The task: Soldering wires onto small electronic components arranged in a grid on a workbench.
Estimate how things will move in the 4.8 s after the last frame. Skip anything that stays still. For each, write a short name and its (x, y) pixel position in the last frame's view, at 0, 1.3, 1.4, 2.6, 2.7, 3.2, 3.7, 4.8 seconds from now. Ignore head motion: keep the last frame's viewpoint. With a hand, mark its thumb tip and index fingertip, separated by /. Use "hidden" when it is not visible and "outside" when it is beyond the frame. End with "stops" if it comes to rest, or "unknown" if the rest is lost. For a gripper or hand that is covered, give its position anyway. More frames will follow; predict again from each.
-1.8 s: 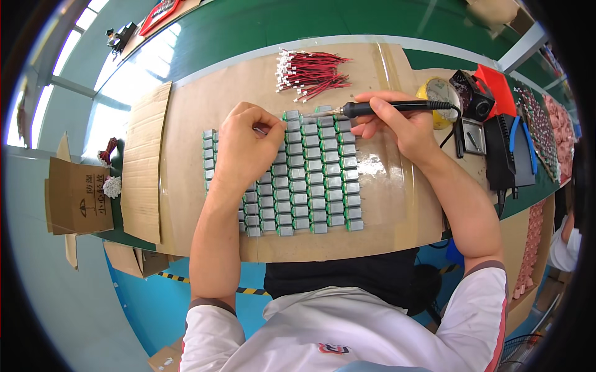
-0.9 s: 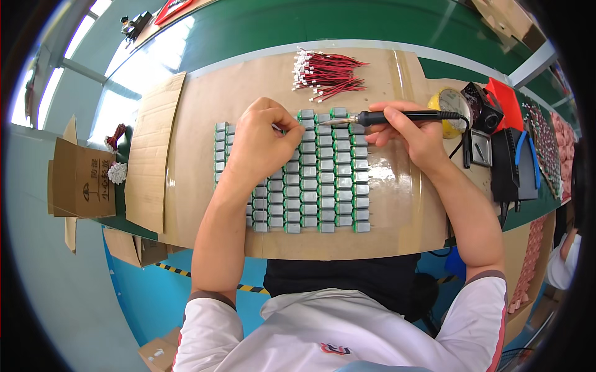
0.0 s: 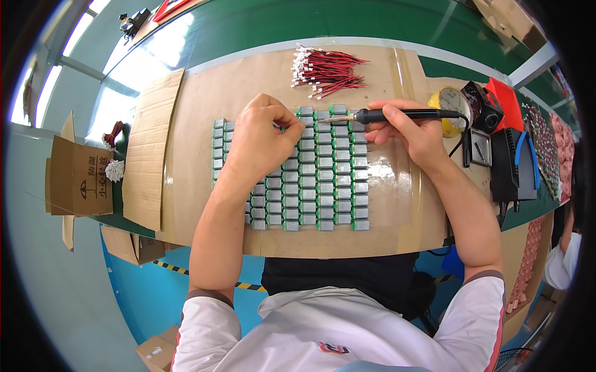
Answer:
black soldering iron: (387, 115) (398, 106) (398, 106) (386, 117) (386, 118) (387, 118) (388, 122) (386, 124)
thin solder wire: (306, 124) (301, 105) (300, 105) (308, 122) (308, 122) (307, 121) (307, 125) (308, 129)
left hand: (298, 125)/(292, 125) (297, 109)/(288, 109) (297, 108)/(288, 109) (299, 125)/(293, 126) (299, 125)/(294, 126) (301, 122)/(293, 124) (299, 128)/(293, 130) (301, 130)/(294, 131)
right hand: (386, 109)/(372, 106) (395, 101)/(380, 95) (395, 102)/(380, 95) (391, 113)/(372, 107) (391, 112)/(371, 106) (389, 113)/(372, 108) (388, 117)/(373, 112) (384, 119)/(369, 113)

